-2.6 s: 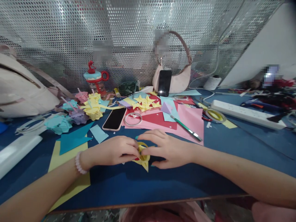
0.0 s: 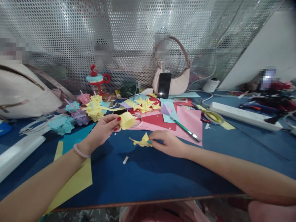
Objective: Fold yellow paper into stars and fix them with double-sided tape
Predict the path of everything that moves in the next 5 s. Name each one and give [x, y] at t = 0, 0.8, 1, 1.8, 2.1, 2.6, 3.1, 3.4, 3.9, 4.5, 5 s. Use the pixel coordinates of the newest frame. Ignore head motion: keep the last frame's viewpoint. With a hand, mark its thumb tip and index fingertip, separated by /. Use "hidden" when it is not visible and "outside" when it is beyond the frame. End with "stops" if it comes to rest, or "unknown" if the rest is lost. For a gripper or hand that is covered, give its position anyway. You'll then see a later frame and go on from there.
yellow paper ring: [127, 120] [126, 119] [127, 121] [127, 121] [144, 148] [148, 156] stops
yellow origami star: [143, 142] [149, 121] [150, 118] stops
yellow origami star: hidden hidden hidden [153, 91] [146, 134] [148, 161] stops
left hand: [121, 120]/[121, 121] [121, 118]/[121, 120] [121, 120]/[123, 121] [122, 123]/[125, 126] [135, 155]/[140, 156] [143, 165]/[145, 167] [142, 165]/[144, 166] stops
right hand: [150, 141]/[150, 146] [155, 114]/[152, 113] [153, 113]/[150, 111] [157, 93]/[156, 92] [151, 131]/[149, 129] [156, 144]/[148, 145] [157, 154]/[150, 154] [156, 156]/[153, 158] [156, 158]/[153, 160] [154, 157]/[153, 162] [154, 159]/[152, 162]

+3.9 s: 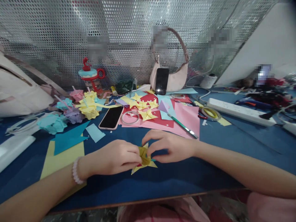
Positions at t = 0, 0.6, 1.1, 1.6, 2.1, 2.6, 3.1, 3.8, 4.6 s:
yellow paper ring: [145, 155] [144, 155] [144, 156] [144, 156] [144, 155] [145, 148] [146, 148] [143, 140] [137, 133]
left hand: [139, 165]/[141, 166] [138, 164]/[141, 165] [137, 165]/[139, 166] [138, 165]/[141, 167] [140, 162]/[142, 165] [140, 153]/[142, 157] [143, 151]/[143, 156] [139, 144]/[138, 154] [134, 139]/[138, 139]
right hand: [153, 157]/[149, 160] [151, 156]/[149, 161] [151, 158]/[149, 162] [151, 155]/[145, 154] [151, 148]/[145, 151] [151, 155]/[146, 152] [150, 153]/[149, 154] [154, 139]/[150, 135] [160, 130]/[153, 132]

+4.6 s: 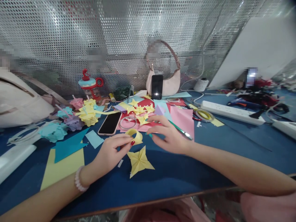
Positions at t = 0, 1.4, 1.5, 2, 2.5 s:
yellow paper ring: [134, 137] [145, 150] [145, 151] [142, 146] [133, 131]
left hand: [131, 143]/[135, 143] [139, 155]/[144, 158] [139, 156]/[144, 158] [135, 150]/[140, 154] [130, 137]/[134, 139]
right hand: [154, 134]/[148, 135] [133, 127]/[132, 128] [132, 127]/[131, 128] [126, 121]/[126, 122] [133, 136]/[133, 135]

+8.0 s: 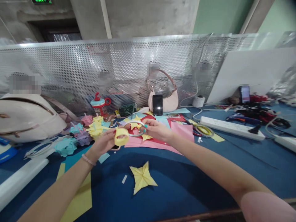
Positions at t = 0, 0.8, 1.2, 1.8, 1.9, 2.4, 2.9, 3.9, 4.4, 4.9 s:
yellow paper ring: hidden [124, 156] [125, 152] [115, 135] [114, 135] [124, 141] [125, 143] [134, 154] [129, 154] [124, 154]
thin white tape roll: [135, 128] [137, 138] [137, 139] [130, 132] [130, 132] [134, 130] [133, 132] [143, 150] [138, 154] [135, 158]
green utility knife: hidden hidden hidden hidden hidden hidden hidden [186, 149] [179, 144] [165, 136]
right hand: [142, 127]/[142, 127] [144, 128]/[142, 127] [145, 133]/[145, 133] [142, 140]/[137, 136] [141, 139]/[137, 137] [144, 129]/[141, 126] [141, 137]/[137, 132] [158, 138]/[152, 139] [175, 142]/[182, 145] [165, 136]/[168, 143]

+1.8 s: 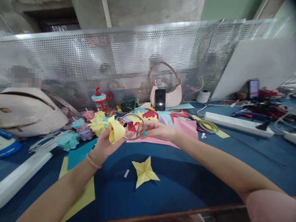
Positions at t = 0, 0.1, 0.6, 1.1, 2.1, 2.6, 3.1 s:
yellow paper ring: [116, 130] [115, 130] [126, 136] [126, 139] [136, 149] [131, 149] [126, 149]
thin white tape roll: [132, 127] [131, 128] [137, 125] [135, 127] [145, 146] [141, 150] [137, 153]
green utility knife: hidden hidden hidden hidden [190, 145] [182, 140] [169, 132]
left hand: [114, 127]/[118, 125] [112, 126]/[117, 125] [125, 133]/[129, 130] [126, 135]/[132, 130] [137, 144]/[140, 142] unknown
right hand: [144, 136]/[139, 132] [144, 135]/[139, 132] [147, 125]/[143, 121] [144, 132]/[140, 127] [161, 133]/[155, 134] [179, 138]/[185, 141] [169, 132]/[171, 139]

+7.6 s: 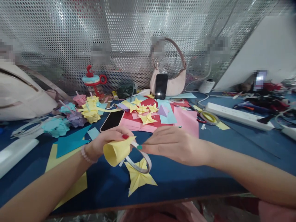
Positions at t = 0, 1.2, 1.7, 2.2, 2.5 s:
yellow paper ring: [118, 151] [120, 151] [121, 151] [131, 140] [134, 135]
right hand: [157, 151]/[141, 155] [152, 152]/[142, 153] [152, 151]/[142, 154] [132, 118]/[125, 121] [133, 118]/[131, 125]

